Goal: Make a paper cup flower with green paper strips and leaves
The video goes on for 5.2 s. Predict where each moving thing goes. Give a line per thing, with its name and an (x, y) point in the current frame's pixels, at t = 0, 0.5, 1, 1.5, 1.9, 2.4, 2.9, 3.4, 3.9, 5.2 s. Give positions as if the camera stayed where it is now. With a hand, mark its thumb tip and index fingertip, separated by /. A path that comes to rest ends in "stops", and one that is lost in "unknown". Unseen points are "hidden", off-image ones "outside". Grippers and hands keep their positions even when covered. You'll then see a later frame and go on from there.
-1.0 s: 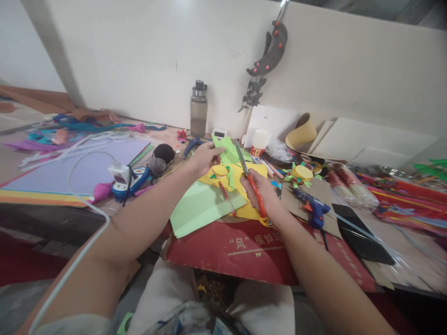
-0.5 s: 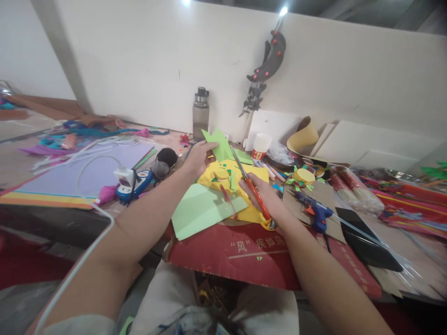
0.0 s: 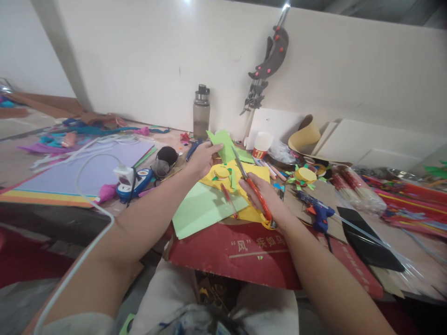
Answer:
bright green paper cutout: (223, 145) (224, 145) (224, 144) (228, 148) (229, 149) (232, 152) (233, 156) stops
left hand: (225, 145)/(225, 144) (226, 145)/(227, 145) (227, 144)/(227, 144) (231, 149)/(232, 147) (231, 147)/(233, 146) (236, 153)/(236, 151) (237, 154)/(236, 154) (239, 157)/(237, 156) (237, 153)/(230, 156) (238, 158)/(230, 159)

